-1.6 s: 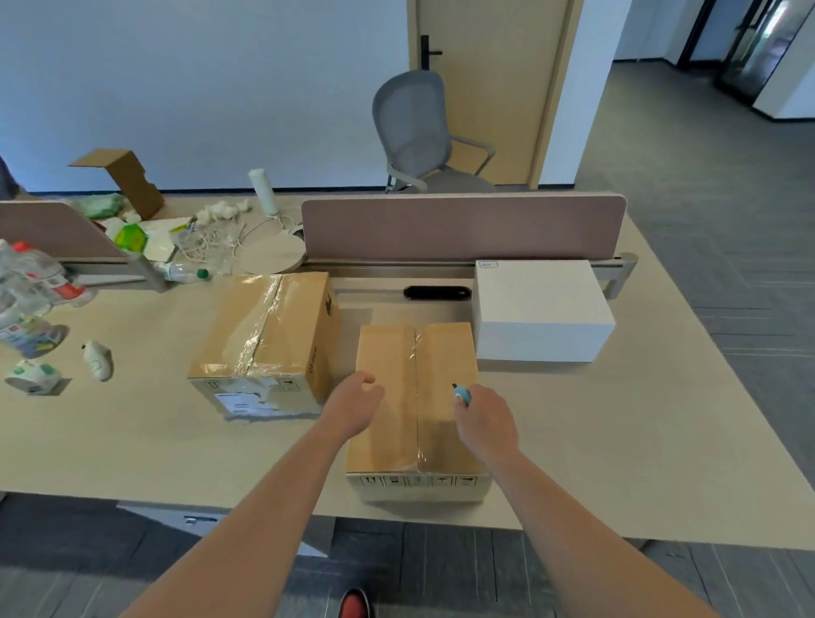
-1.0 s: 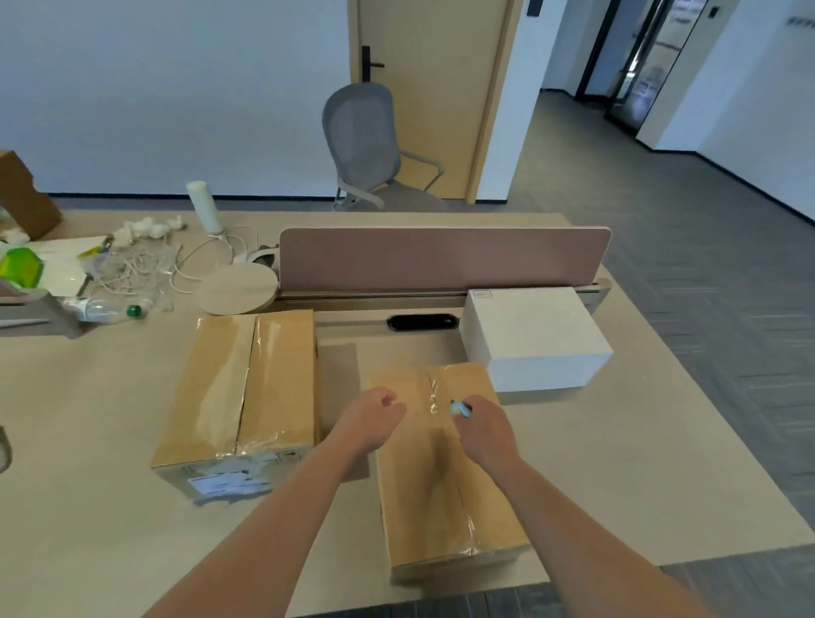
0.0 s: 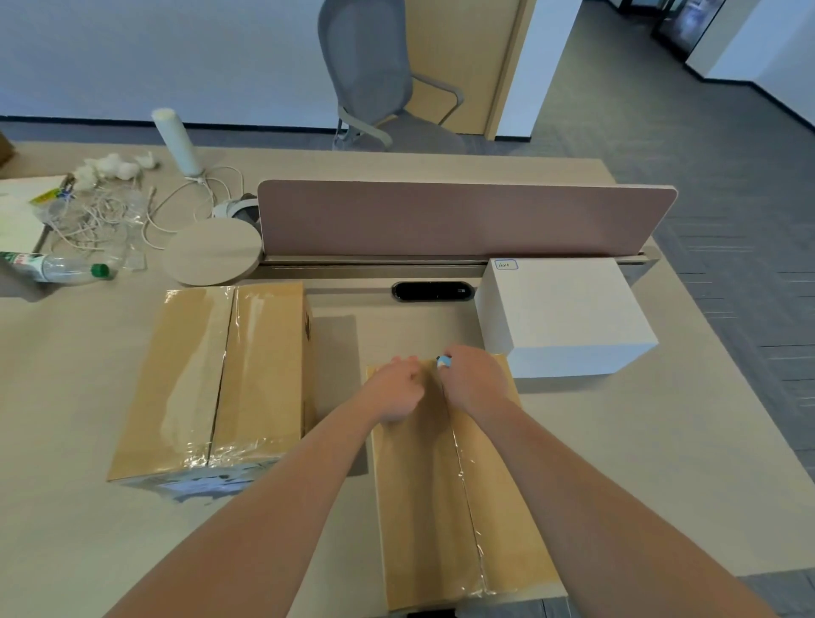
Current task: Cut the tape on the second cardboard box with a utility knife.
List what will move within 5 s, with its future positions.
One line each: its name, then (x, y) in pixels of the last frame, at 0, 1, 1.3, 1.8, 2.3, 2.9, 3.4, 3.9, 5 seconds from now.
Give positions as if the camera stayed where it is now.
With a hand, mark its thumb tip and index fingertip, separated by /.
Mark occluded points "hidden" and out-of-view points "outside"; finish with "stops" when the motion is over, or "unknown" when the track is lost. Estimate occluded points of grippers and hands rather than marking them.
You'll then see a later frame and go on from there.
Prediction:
small light blue utility knife: (443, 362) (453, 412) (454, 417) (467, 471) (471, 491) (484, 545) (494, 599) (541, 609) outside
brown cardboard box: (458, 478) (451, 476) (447, 475) (446, 469) (444, 463) (452, 465) (457, 477) (451, 480) (450, 451)
left hand: (408, 387)/(413, 372) (412, 394)/(423, 387) (415, 431)/(408, 448) (413, 454)/(410, 465) (433, 495)/(428, 498) (443, 585)/(444, 574) (435, 605)/(436, 608) (471, 586)/(471, 564) (444, 604)/(492, 539)
right hand: (448, 361)/(446, 365) (459, 419)/(449, 406) (457, 423)/(448, 418) (471, 478)/(459, 465) (481, 506)/(467, 495) (501, 564)/(487, 554) (502, 609)/(500, 617) (539, 614)/(543, 599) outside/(516, 598)

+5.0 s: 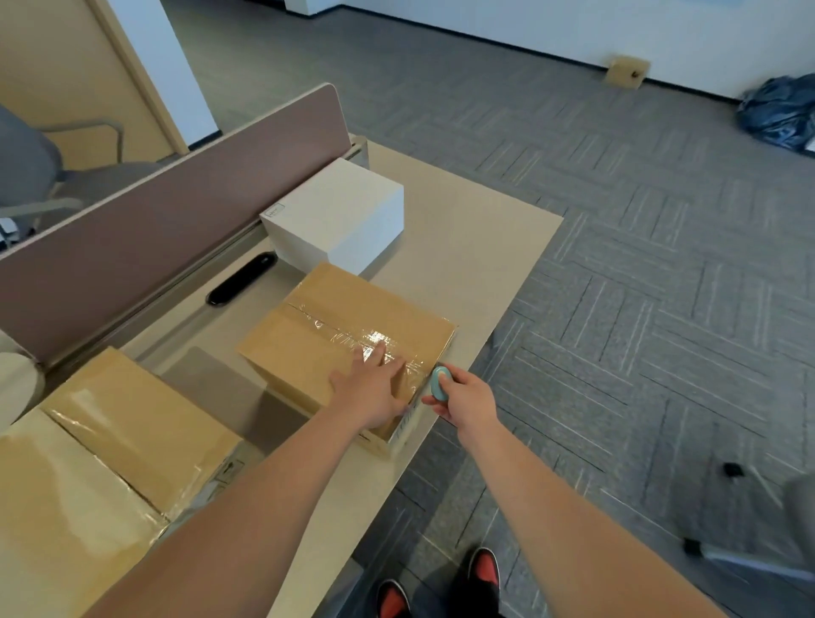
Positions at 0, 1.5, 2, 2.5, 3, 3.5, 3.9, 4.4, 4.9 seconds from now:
small light blue utility knife: (439, 382) (441, 383) (434, 392) (421, 416) (449, 360) (438, 304) (407, 294) (341, 271) (277, 283)
left hand: (410, 406)/(404, 352) (411, 406)/(404, 351) (410, 407)/(404, 352) (399, 397)/(394, 353) (381, 346)/(378, 332) (377, 318)/(378, 316) (340, 321)/(341, 321) (285, 310)/(263, 311) (278, 312)/(259, 322)
right hand: (441, 375)/(439, 364) (445, 373)/(443, 365) (438, 380)/(433, 374) (425, 405)/(418, 400) (450, 350)/(450, 350) (435, 296)/(435, 297) (403, 286)/(403, 284) (337, 265)/(334, 264) (276, 279)/(267, 284)

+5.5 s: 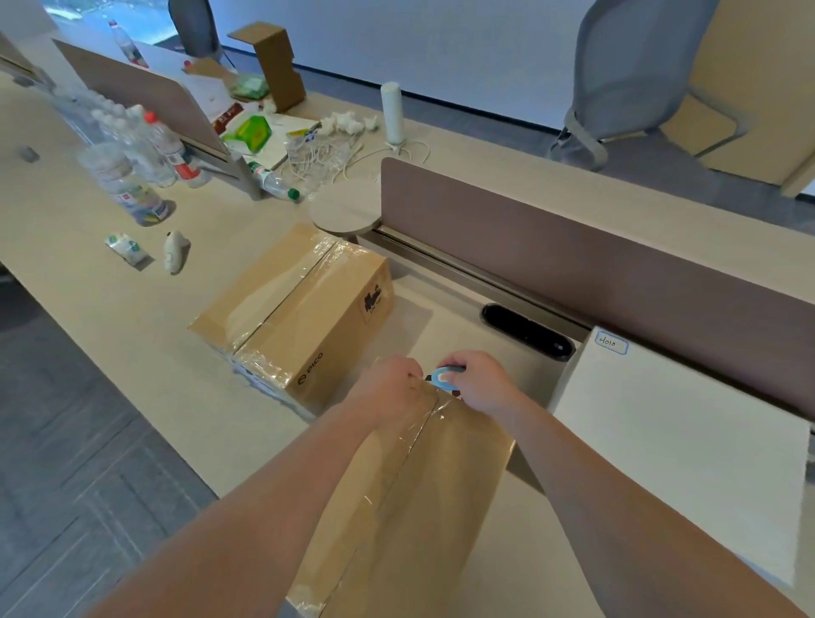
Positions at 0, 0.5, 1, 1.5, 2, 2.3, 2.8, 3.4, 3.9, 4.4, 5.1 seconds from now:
small light blue utility knife: (444, 378) (444, 377) (452, 382) (458, 384) (491, 382) (483, 395) (443, 399) (442, 389) (432, 437) (488, 544) outside
brown cardboard box: (400, 491) (402, 492) (401, 494) (398, 493) (392, 492) (392, 492) (401, 500) (404, 506) (395, 514) (387, 518) (387, 518)
left hand: (411, 385)/(420, 372) (415, 386)/(420, 372) (422, 391)/(430, 378) (427, 391)/(429, 377) (415, 390)/(431, 378) (427, 389)/(431, 385) (408, 385)/(429, 379) (403, 390)/(432, 376) (397, 395)/(423, 376) (448, 489)/(474, 484) outside
right hand: (448, 373)/(439, 371) (449, 371)/(438, 369) (456, 375)/(444, 376) (465, 376)/(452, 377) (498, 378)/(486, 372) (481, 390)/(479, 387) (449, 399)/(442, 404) (452, 391)/(450, 393) (436, 429)/(435, 433) (499, 524)/(508, 551) outside

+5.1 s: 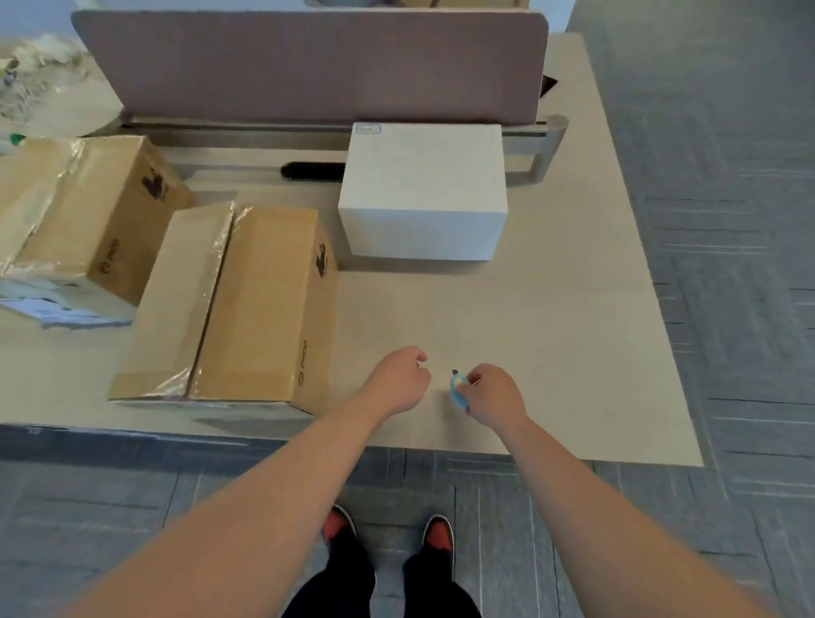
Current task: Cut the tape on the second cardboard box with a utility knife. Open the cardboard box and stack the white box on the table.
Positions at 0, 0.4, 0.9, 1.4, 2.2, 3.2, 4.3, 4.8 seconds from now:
brown cardboard box: (229, 310) (229, 310) (229, 310) (229, 310) (214, 329) (208, 326) (206, 324) (195, 321)
left hand: (421, 366)/(422, 355) (420, 381)/(422, 368) (401, 341)/(412, 326) (196, 303)/(218, 290) (154, 301)/(165, 317) (80, 332)/(108, 324) (94, 317)/(107, 325) (102, 279)/(112, 288)
right hand: (461, 383)/(467, 391) (461, 379)/(466, 390) (441, 343)/(441, 336) (267, 300)/(268, 318) (212, 310)/(206, 306) (252, 340)/(280, 326) (257, 329)/(263, 329) (194, 276)/(188, 284)

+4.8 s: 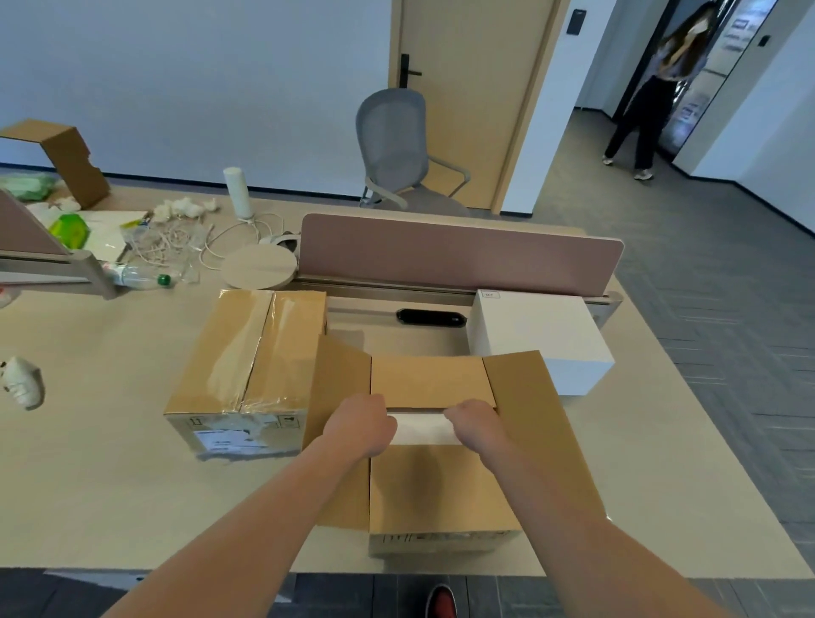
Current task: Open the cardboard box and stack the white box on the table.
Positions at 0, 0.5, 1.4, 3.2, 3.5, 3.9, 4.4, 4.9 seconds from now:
white box with blue-edged label: (423, 429) (423, 429) (423, 429) (423, 429) (423, 429) (423, 429) (423, 429) (435, 446)
left hand: (378, 417)/(377, 424) (401, 352)/(399, 362) (408, 361)/(412, 356) (426, 558)/(425, 541) (434, 565)/(426, 541) (433, 512)/(419, 486) (399, 418)/(398, 430) (393, 416)/(394, 425)
right hand: (453, 415)/(458, 422) (461, 348)/(456, 350) (450, 356)/(444, 359) (499, 542)/(490, 528) (500, 537)/(489, 523) (504, 495)/(499, 478) (469, 421)/(477, 427) (456, 407)/(469, 421)

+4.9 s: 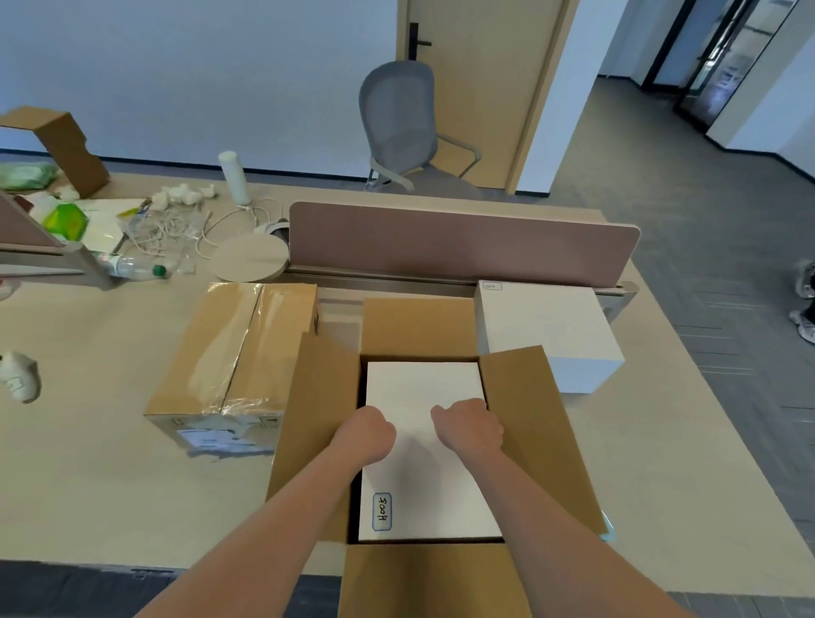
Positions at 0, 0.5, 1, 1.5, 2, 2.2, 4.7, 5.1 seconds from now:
white box with blue-edged label: (425, 449) (422, 448) (421, 445) (422, 437) (431, 411) (447, 387) (602, 313) (590, 306)
left hand: (376, 421)/(375, 432) (377, 416)/(380, 425) (367, 425)/(371, 419) (370, 409)/(378, 409) (369, 384)/(383, 371) (385, 346)/(399, 343) (628, 326)/(584, 327) (598, 330)/(571, 302)
right hand: (445, 411)/(460, 425) (453, 415)/(465, 430) (461, 404)/(466, 416) (464, 416)/(470, 423) (480, 384)/(488, 389) (505, 362)/(518, 367) (658, 321)/(679, 303) (680, 311)/(695, 309)

